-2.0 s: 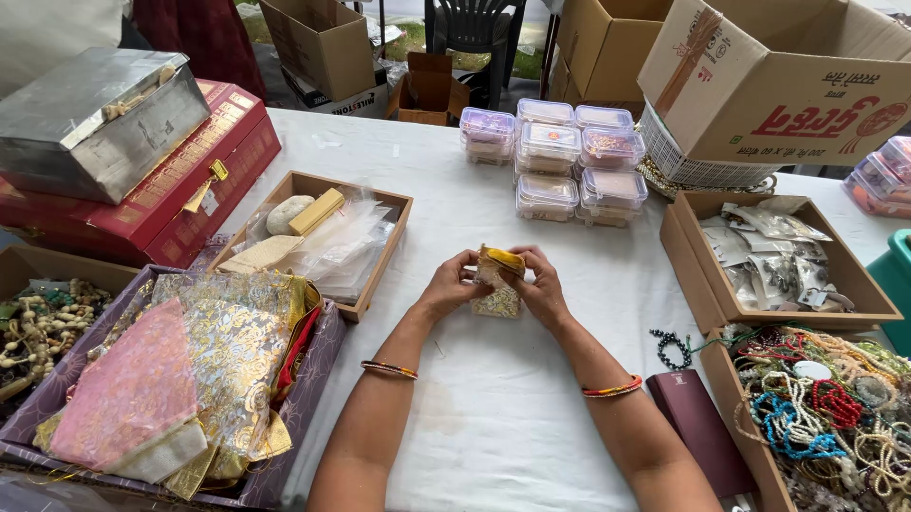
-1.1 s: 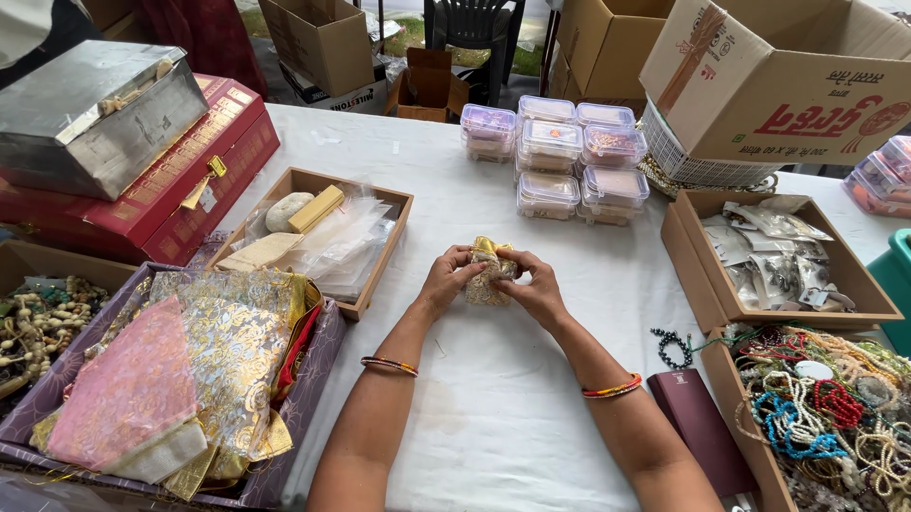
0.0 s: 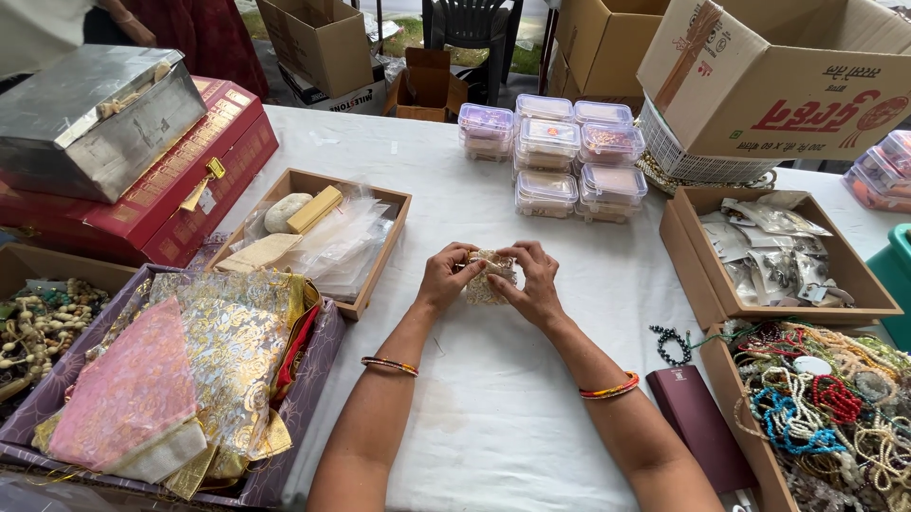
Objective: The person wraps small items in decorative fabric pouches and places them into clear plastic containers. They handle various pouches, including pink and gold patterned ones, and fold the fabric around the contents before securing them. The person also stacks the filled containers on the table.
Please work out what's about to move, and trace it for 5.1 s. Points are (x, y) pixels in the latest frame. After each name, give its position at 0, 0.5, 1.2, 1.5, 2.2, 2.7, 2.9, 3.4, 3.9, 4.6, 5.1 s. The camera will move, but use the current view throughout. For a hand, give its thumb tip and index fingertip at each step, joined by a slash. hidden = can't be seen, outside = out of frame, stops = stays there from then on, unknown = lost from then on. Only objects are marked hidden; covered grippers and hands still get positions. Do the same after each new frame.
left hand: (482, 263)/(480, 264) (491, 266)/(487, 256) (480, 262)/(475, 259) (483, 267)/(474, 256) (482, 267)/(469, 261) (481, 260)/(475, 255) (478, 255)/(472, 251) (486, 265)/(483, 257) (488, 264)/(485, 256) (482, 257)/(478, 245) (478, 256)/(481, 259)
right hand: (491, 278)/(500, 256) (491, 276)/(495, 271) (506, 292)/(495, 268) (506, 275)/(499, 267) (503, 275)/(505, 271) (507, 276)/(495, 259) (497, 285)/(487, 255) (485, 276)/(488, 256) (489, 269)/(489, 264) (500, 265)/(503, 245) (500, 262)/(498, 265)

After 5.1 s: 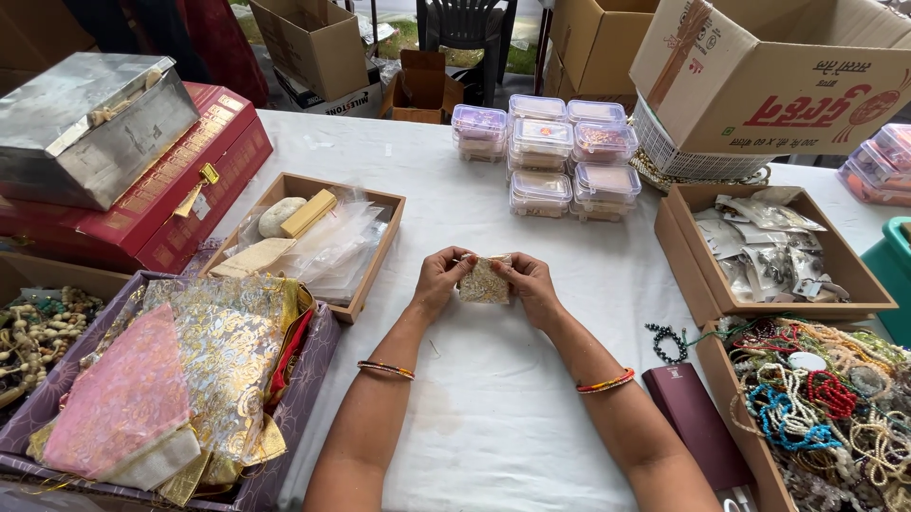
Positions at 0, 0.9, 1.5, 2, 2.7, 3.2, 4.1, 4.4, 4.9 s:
gold patterned fabric pouch: (484, 280) (478, 260) (493, 270) (485, 262) (485, 265) (484, 268) (486, 270) (485, 273) (501, 269)
left hand: (474, 257)/(477, 261) (468, 260)/(455, 233) (476, 265)/(482, 258) (474, 259)/(470, 250) (478, 263)/(487, 240) (484, 267)/(490, 246) (480, 264)/(491, 246) (479, 265)/(486, 241) (484, 261)/(478, 260)
right hand: (496, 263)/(494, 266) (479, 285)/(487, 261) (503, 263)/(504, 254) (490, 274)/(501, 259) (490, 267)/(497, 264) (488, 271)/(495, 265) (493, 266)/(493, 259) (494, 267)/(496, 267) (518, 254)/(522, 240)

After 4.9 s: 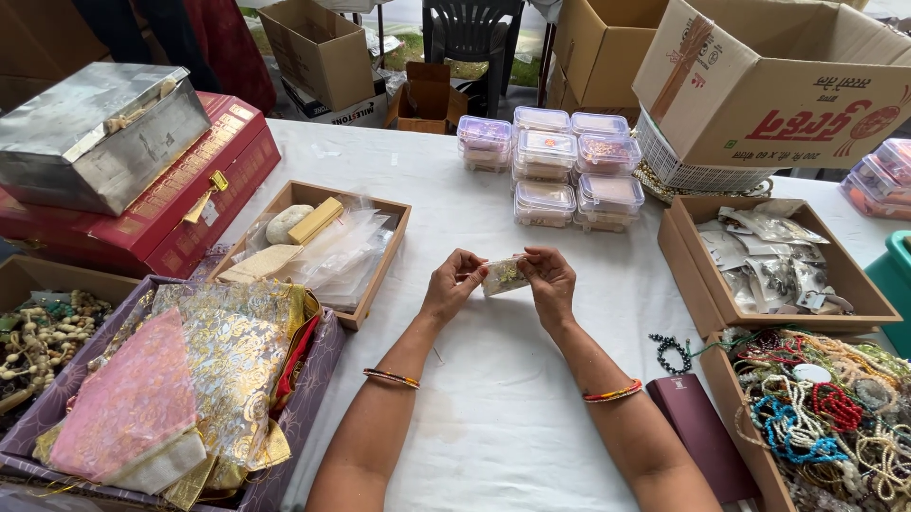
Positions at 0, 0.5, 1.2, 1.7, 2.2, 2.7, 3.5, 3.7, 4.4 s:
gold patterned fabric pouch: (504, 276) (495, 285) (498, 286) (497, 274) (495, 272) (494, 264) (490, 263) (493, 264) (478, 272)
left hand: (487, 268)/(482, 267) (480, 267)/(476, 271) (479, 278)/(485, 277) (479, 278)/(491, 263) (478, 275)/(489, 257) (473, 268)/(482, 252) (475, 270)/(492, 254) (474, 270)/(480, 262) (490, 269)/(467, 241)
right hand: (521, 262)/(525, 248) (516, 266)/(523, 262) (500, 278)/(510, 253) (510, 265)/(506, 267) (510, 266)/(508, 266) (497, 280)/(497, 264) (499, 273)/(498, 269) (505, 269)/(502, 267) (492, 274)/(493, 271)

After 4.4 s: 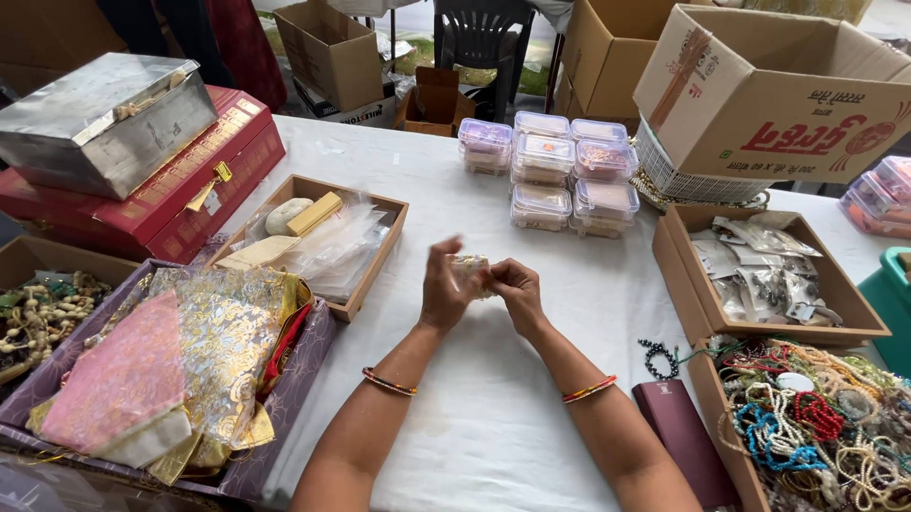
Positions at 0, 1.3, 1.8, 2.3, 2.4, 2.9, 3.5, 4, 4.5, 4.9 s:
gold patterned fabric pouch: (471, 274) (488, 273) (490, 275) (489, 274) (495, 267) (535, 246) (486, 285) (480, 300) stops
clear plastic container with clip lid: hidden hidden hidden hidden (38, 236) (472, 281) (486, 288) stops
right hand: (485, 277)/(486, 274) (500, 272)/(505, 271) (501, 274)/(505, 272) (501, 272)/(504, 270) (507, 268)/(510, 267) (539, 255)/(542, 256) (502, 277)/(490, 268) (490, 283)/(483, 276) (475, 297)/(486, 295) (481, 305)/(489, 299)

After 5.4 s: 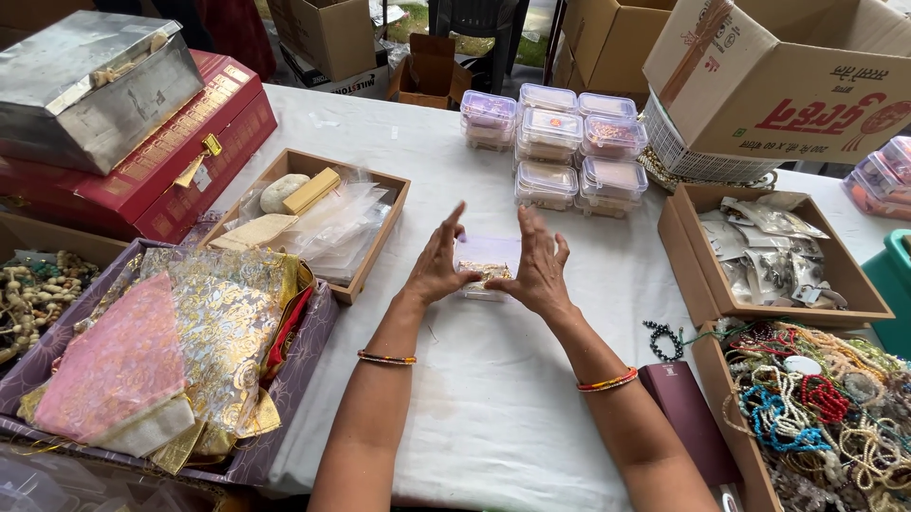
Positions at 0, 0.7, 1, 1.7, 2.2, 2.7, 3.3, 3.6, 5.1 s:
gold patterned fabric pouch: (484, 274) (489, 266) (491, 260) (488, 261) (493, 255) hidden hidden hidden hidden
clear plastic container with clip lid: (487, 267) (491, 266) (493, 259) (489, 258) (491, 255) (600, 161) (605, 124) (603, 118) (605, 85)
left hand: (480, 283)/(462, 210) (477, 284)/(481, 255) (481, 267)/(483, 246) (483, 254)/(484, 232) (496, 269)/(487, 223) (486, 261)/(479, 246) stops
right hand: (484, 289)/(517, 218) (499, 282)/(506, 253) (501, 277)/(508, 250) (502, 270)/(498, 237) (509, 265)/(510, 232) (620, 168)/(632, 155) (636, 123)/(634, 124) (635, 117)/(631, 116) (626, 124)/(642, 111)

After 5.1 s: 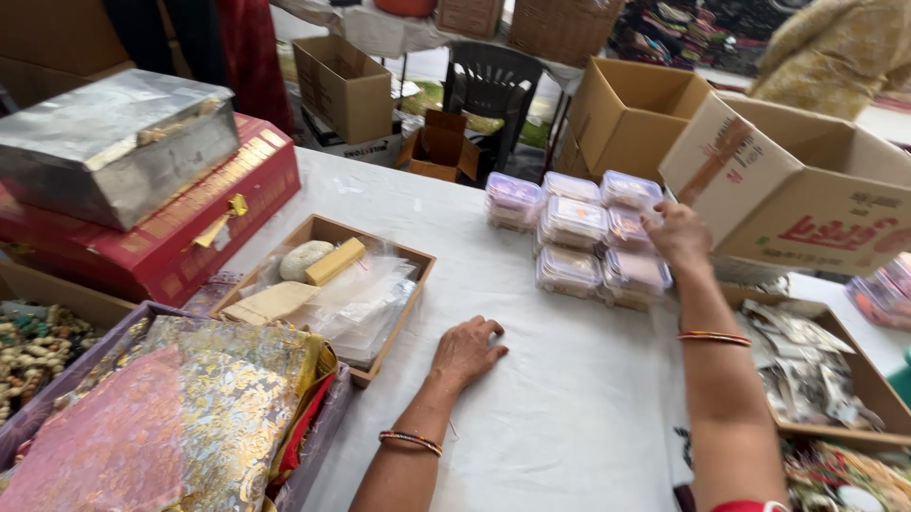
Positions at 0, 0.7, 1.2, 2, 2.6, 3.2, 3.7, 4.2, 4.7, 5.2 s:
small clear packet of dark beads: hidden hidden hidden (779, 341) (769, 336) (513, 368) (512, 361) (519, 336) (515, 342) (511, 337)
left hand: (506, 350)/(499, 335) (501, 351)/(496, 335) (499, 349)/(494, 333) (499, 347)/(494, 332) (499, 347)/(494, 332) (495, 329)/(493, 320) (507, 329)/(499, 332) (506, 326)/(499, 330) (503, 315)/(504, 326) (496, 304)/(492, 321)
right hand: (644, 219)/(658, 207) (756, 376)/(804, 328) (804, 340)/(809, 324) (797, 350)/(804, 339) (788, 346)/(791, 334) (570, 314)/(570, 306) (508, 372)/(520, 354) (527, 342)/(534, 328) (539, 328)/(534, 333) (547, 323)/(528, 332)

